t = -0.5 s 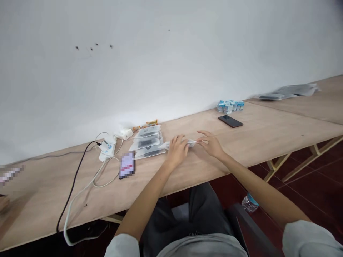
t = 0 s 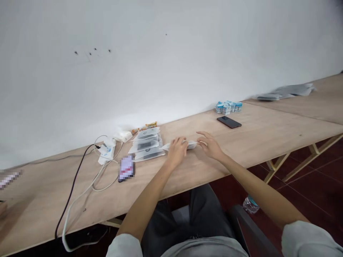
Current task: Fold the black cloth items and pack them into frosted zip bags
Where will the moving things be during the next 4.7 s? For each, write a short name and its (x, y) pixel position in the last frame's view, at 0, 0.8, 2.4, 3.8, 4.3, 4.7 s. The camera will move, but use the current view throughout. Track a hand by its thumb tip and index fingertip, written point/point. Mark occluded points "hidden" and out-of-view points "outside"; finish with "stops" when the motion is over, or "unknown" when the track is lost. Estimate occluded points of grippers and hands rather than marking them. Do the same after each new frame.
frosted zip bag: (189, 145) (179, 137) (183, 154) (142, 160) stops
black cloth garment: hidden (181, 134) (183, 154) (190, 151) stops
left hand: (187, 145)/(188, 145) (167, 143)/(172, 140) (171, 146)/(174, 152) (152, 159)/(151, 155) (151, 158)/(150, 154) (183, 163)/(178, 155)
right hand: (199, 142)/(197, 144) (195, 126)/(194, 127) (185, 150)/(183, 148) (197, 148)/(200, 152) (188, 139)/(186, 142) (195, 155)/(197, 151)

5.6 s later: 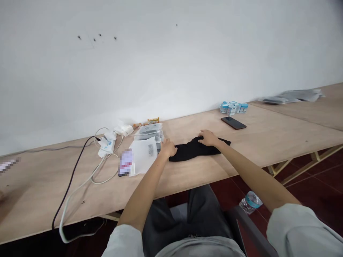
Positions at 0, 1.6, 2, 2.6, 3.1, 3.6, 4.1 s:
black cloth garment: (195, 148) (198, 157) (191, 143) (194, 149) stops
left hand: (177, 148)/(174, 147) (171, 152)/(172, 149) (174, 140)/(171, 137) (183, 158)/(181, 159) (182, 158)/(179, 151) stops
right hand: (199, 141)/(198, 137) (210, 142)/(210, 143) (202, 134)/(204, 131) (205, 147)/(204, 149) (205, 146)/(204, 142) stops

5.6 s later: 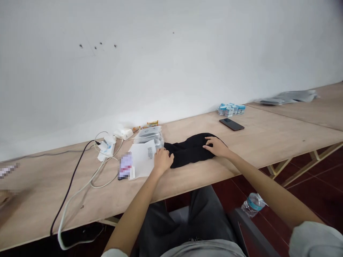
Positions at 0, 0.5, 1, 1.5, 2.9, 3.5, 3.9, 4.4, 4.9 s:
black cloth garment: (192, 150) (192, 149) (192, 149) (197, 151) (203, 150) (202, 151) (188, 156) (193, 156) (192, 157)
left hand: (172, 154)/(170, 159) (179, 161)/(176, 158) (174, 164)/(173, 163) (172, 157)/(171, 159) (186, 157)/(179, 158) (183, 159)/(181, 161) (162, 151)/(158, 154) (177, 149)/(173, 152) (177, 154)/(177, 152)
right hand: (203, 146)/(205, 148) (202, 151)/(203, 150) (210, 153)/(206, 151) (210, 147)/(211, 147) (214, 148)/(207, 145) (212, 148)/(206, 146) (203, 148)/(200, 145) (205, 150)/(203, 146) (198, 151)/(195, 147)

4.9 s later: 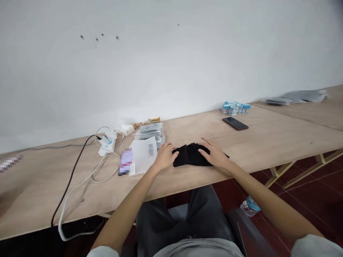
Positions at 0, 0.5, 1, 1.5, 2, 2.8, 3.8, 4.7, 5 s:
frosted zip bag: (144, 155) (144, 155) (144, 155) (144, 155) (144, 155) (140, 156) (187, 148) (189, 146) (190, 145)
black cloth garment: (193, 155) (196, 154) (190, 156) (191, 158) (193, 156) (183, 159) (219, 150) (215, 149) (215, 149)
left hand: (178, 152)/(178, 149) (176, 155)/(173, 161) (171, 153)/(168, 156) (187, 150)/(186, 150) (170, 165)/(171, 162) (161, 161)/(157, 154) (180, 151)/(181, 152) (178, 151)/(179, 151) (179, 149)/(179, 150)
right hand: (200, 150)/(197, 145) (189, 157)/(187, 153) (201, 147)/(199, 143) (209, 152)/(207, 147) (198, 148)/(196, 151) (175, 167)/(173, 154) (193, 160)/(182, 157) (212, 162)/(206, 143) (217, 159)/(211, 145)

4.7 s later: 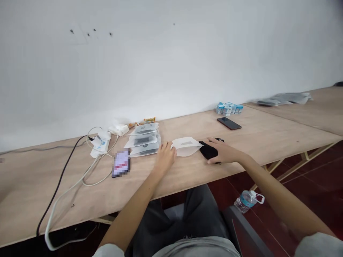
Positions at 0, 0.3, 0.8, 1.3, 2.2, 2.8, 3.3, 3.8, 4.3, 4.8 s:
frosted zip bag: (186, 146) (186, 146) (187, 147) (184, 147) (183, 144) (174, 142) (176, 145) (173, 146) (172, 147) (171, 148)
black cloth garment: (211, 149) (211, 149) (210, 147) (204, 155) (192, 157) (186, 158) (180, 161) (180, 161) (176, 155) (173, 152)
left hand: (175, 151)/(175, 152) (175, 150)/(175, 150) (176, 151)/(175, 150) (177, 148)/(178, 150) (177, 152)/(179, 154) (178, 154)/(180, 156) (164, 157)/(168, 158) (169, 155)/(171, 157) (172, 159)/(174, 161) (168, 162)/(171, 163)
right hand: (208, 162)/(202, 143) (213, 159)/(207, 145) (215, 153)/(206, 146) (213, 160)/(203, 148) (202, 163)/(191, 153) (191, 164)/(177, 154) (188, 164)/(178, 154) (187, 162)/(176, 158) (183, 159)/(174, 150) (172, 157)/(169, 150)

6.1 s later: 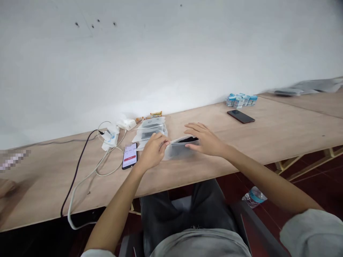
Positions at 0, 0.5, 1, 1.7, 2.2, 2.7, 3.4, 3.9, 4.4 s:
frosted zip bag: (181, 148) (181, 152) (185, 155) (190, 155) (191, 155) (191, 156) (180, 136) (183, 143) (171, 137)
black cloth garment: (183, 148) (184, 152) (188, 156) (190, 158) (191, 159) (191, 158) (184, 135) (185, 143) (172, 137)
left hand: (168, 142)/(170, 145) (164, 146)/(165, 147) (165, 146)/(167, 145) (166, 149)/(168, 149) (168, 149)/(169, 150) (170, 149)/(172, 150) (157, 132)/(160, 133) (168, 148)/(165, 154) (154, 143)/(155, 144)
right hand: (187, 144)/(184, 137) (189, 142)/(188, 144) (181, 144)/(181, 148) (174, 147)/(173, 151) (174, 147)/(172, 151) (173, 148)/(171, 150) (206, 125)/(203, 125) (198, 143)/(200, 148) (189, 136)/(188, 138)

